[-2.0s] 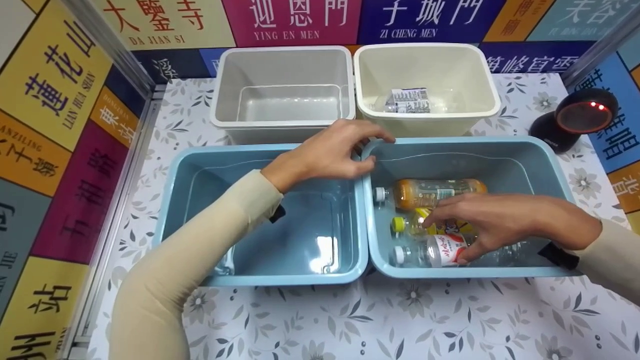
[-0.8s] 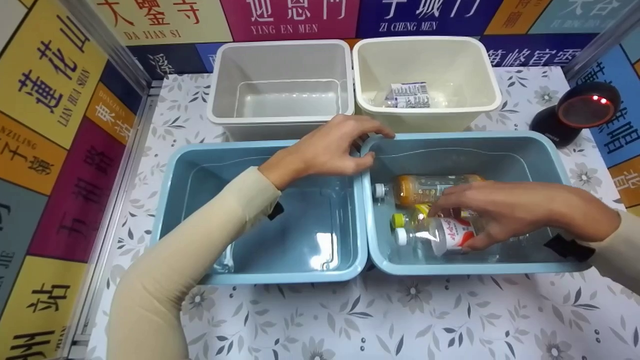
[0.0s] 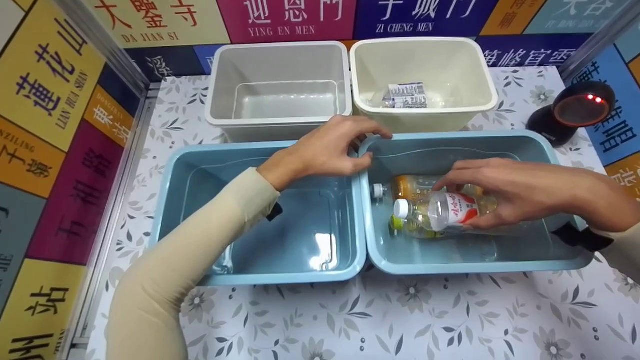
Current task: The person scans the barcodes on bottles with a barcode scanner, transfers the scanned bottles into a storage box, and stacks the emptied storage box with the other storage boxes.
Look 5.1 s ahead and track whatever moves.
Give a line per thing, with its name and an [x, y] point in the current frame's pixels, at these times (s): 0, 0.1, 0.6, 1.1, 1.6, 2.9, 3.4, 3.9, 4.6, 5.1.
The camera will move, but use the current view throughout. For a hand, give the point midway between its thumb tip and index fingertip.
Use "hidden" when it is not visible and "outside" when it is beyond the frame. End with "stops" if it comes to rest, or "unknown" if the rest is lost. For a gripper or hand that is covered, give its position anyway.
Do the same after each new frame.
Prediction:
clear water bottle with red and white label: [461, 210] [461, 208] [461, 197] [460, 190] [463, 181] [475, 155] [486, 143] [492, 133] [507, 118] [525, 108]
right hand: [454, 209] [454, 206] [453, 198] [456, 190] [456, 179] [472, 151] [485, 140] [493, 131] [510, 117] [528, 105]

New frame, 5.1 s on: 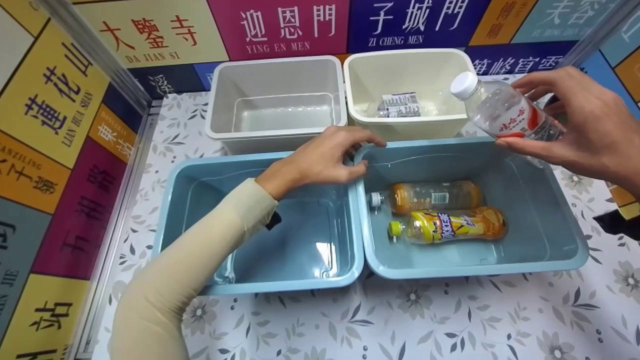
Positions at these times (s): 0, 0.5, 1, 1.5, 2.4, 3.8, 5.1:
clear water bottle with red and white label: [512, 114] [523, 104] [531, 97] [546, 92] [560, 94] [574, 109] [569, 114]
right hand: [514, 110] [524, 101] [531, 93] [546, 84] [562, 84] [576, 102] [575, 110]

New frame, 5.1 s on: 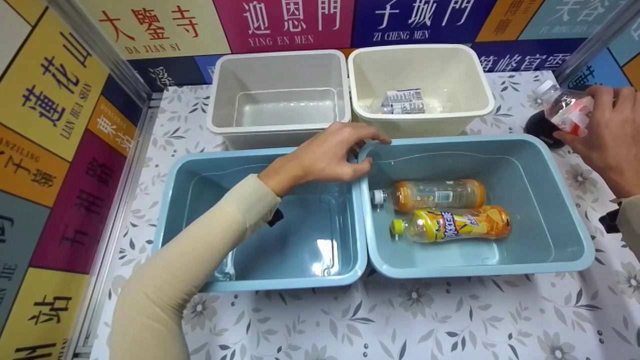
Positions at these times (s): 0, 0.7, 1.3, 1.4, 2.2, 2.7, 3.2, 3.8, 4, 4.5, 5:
clear water bottle with red and white label: [576, 113] [575, 115] [572, 112] [570, 110] [565, 94] [553, 90] [540, 85] [523, 78] [516, 73] [496, 68] [490, 66]
right hand: [583, 109] [582, 110] [579, 105] [579, 105] [571, 90] [558, 87] [548, 83] [530, 77] [522, 73] [502, 68] [497, 64]

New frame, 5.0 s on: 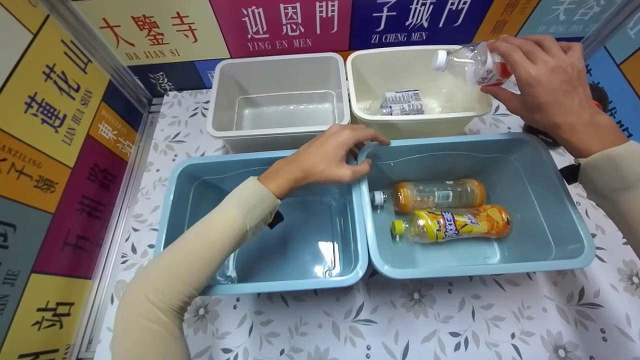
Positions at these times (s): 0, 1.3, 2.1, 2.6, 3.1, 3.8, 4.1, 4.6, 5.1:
clear water bottle with red and white label: [487, 66] [458, 72] [431, 81] [419, 83] [414, 90] [399, 112] stops
right hand: [494, 64] [465, 71] [435, 78] [424, 79] [422, 84] [429, 87] [430, 89] [434, 91] [436, 101]

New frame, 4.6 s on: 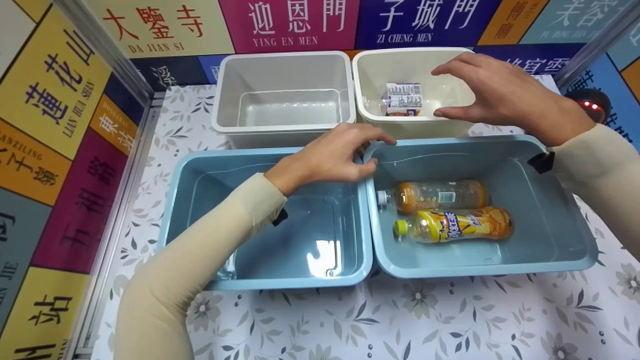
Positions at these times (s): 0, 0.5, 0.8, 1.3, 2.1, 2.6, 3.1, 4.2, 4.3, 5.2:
right hand: [441, 91] [443, 102] [447, 112] [450, 131] [449, 149] [450, 156] [453, 159] [456, 172] [456, 174] [448, 194]

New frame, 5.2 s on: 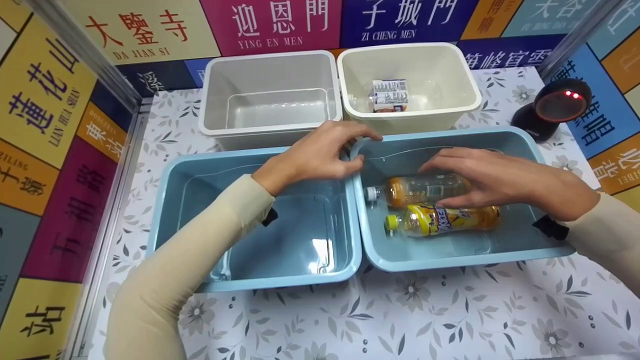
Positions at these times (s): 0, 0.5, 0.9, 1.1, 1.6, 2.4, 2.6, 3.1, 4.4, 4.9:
yellow-label iced tea bottle with yellow cap: [443, 218] [443, 218] [443, 218] [443, 218] [443, 218] [443, 218] [444, 219] [443, 220] [438, 215] [442, 201]
right hand: [436, 187] [434, 197] [430, 207] [431, 210] [433, 215] [434, 215] [433, 216] [430, 217] [425, 211] [431, 198]

